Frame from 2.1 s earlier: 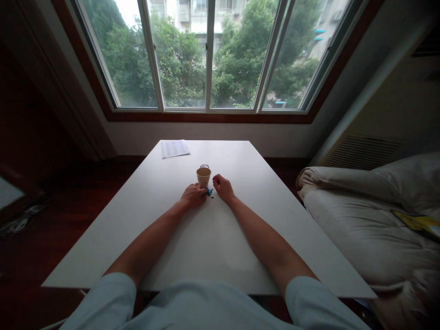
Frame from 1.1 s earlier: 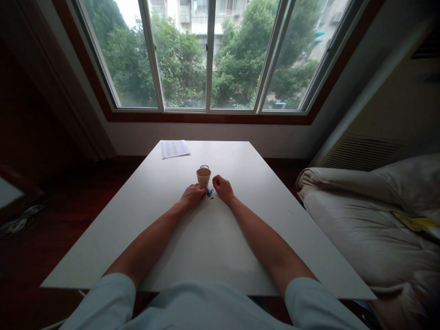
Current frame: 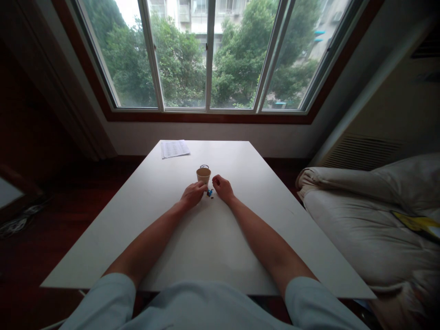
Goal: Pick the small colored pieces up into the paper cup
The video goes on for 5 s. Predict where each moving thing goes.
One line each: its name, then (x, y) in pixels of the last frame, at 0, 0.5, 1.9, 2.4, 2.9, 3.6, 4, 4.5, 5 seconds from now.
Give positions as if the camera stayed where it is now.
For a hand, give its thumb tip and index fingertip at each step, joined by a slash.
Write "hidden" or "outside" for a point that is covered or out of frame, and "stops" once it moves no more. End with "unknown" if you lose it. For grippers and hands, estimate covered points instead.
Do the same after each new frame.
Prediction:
left hand: (203, 192)/(207, 192) (203, 189)/(207, 188) (199, 185)/(200, 172) (199, 184)/(201, 171) (201, 186)/(202, 173) (204, 192)/(207, 192) (206, 197)/(210, 192) (205, 194)/(209, 193) (201, 193)/(203, 189)
right hand: (215, 183)/(213, 182) (215, 183)/(213, 182) (215, 183)/(213, 182) (215, 183)/(213, 182) (215, 179)/(214, 180) (207, 183)/(204, 181) (206, 182)/(203, 174) (211, 180)/(208, 173) (212, 186)/(214, 187)

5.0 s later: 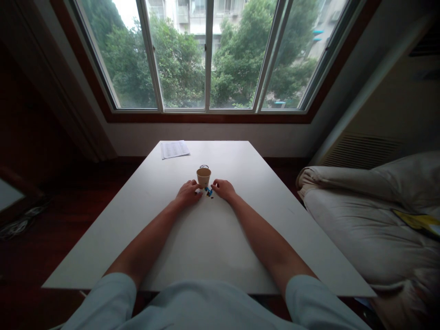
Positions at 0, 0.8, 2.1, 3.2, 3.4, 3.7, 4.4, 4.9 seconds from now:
bunch of small colored pieces: (208, 192) (197, 196) stops
left hand: (201, 193)/(203, 188) (192, 194)/(194, 190) (192, 194)/(194, 193) (192, 194)/(192, 192) (192, 193)/(192, 192) (193, 192)/(193, 192) (190, 194)/(194, 193) (189, 198)/(193, 194)
right hand: (212, 186)/(214, 187) (211, 191)/(214, 190) (213, 191)/(211, 190) (218, 183)/(215, 182) (220, 180)/(215, 180) (220, 180)/(214, 178) (209, 184)/(206, 173) (210, 182)/(209, 171)

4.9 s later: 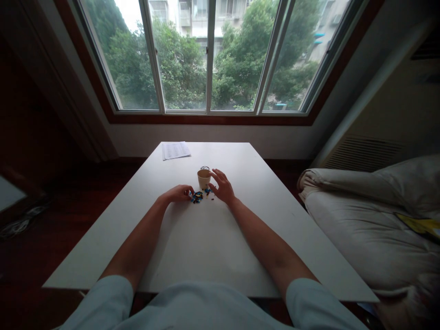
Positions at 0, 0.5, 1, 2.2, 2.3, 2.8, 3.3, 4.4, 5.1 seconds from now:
left hand: (190, 199)/(194, 195) (189, 194)/(193, 194) (194, 196)/(195, 195) (198, 199)/(199, 199) (198, 199)/(200, 198) (196, 200)/(199, 198) (196, 198)/(199, 197) (200, 183)/(205, 180) (206, 187)/(209, 175)
right hand: (210, 184)/(210, 172) (212, 181)/(212, 173) (213, 181)/(212, 173) (213, 181)/(211, 174) (213, 181)/(211, 174) (212, 181)/(211, 174) (221, 176)/(220, 171) (225, 174)/(224, 172) (220, 178)/(217, 180)

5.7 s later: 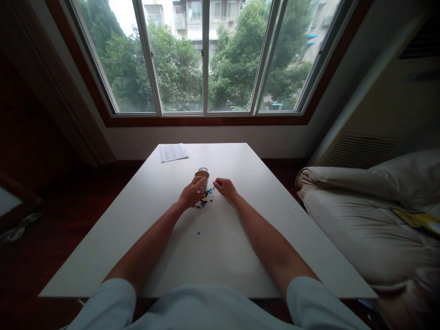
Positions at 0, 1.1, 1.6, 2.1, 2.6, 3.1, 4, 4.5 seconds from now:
left hand: (203, 191)/(207, 178) (200, 202)/(198, 195) (201, 205)/(202, 196) (204, 199)/(203, 198) (213, 206)/(213, 206) (215, 212)/(221, 208) (213, 210)/(219, 204) (213, 209)/(212, 210)
right hand: (215, 183)/(217, 187) (214, 196)/(213, 195) (215, 196)/(213, 195) (216, 190)/(219, 188) (214, 187)/(216, 188) (219, 185)/(219, 186) (218, 189)/(215, 187) (215, 192)/(214, 189)

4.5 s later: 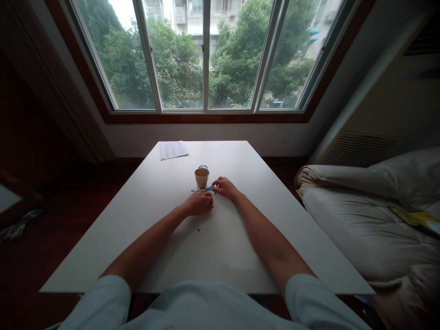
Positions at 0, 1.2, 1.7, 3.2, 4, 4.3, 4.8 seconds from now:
left hand: (212, 206)/(211, 207) (198, 229)/(200, 222) (203, 203)/(204, 205) (205, 197)/(206, 196) stops
right hand: (213, 189)/(213, 187) (220, 194)/(222, 194) (220, 187)/(218, 186) (213, 186)/(211, 187) (218, 185)/(216, 187) (214, 187)/(213, 187) (214, 186)/(213, 187)

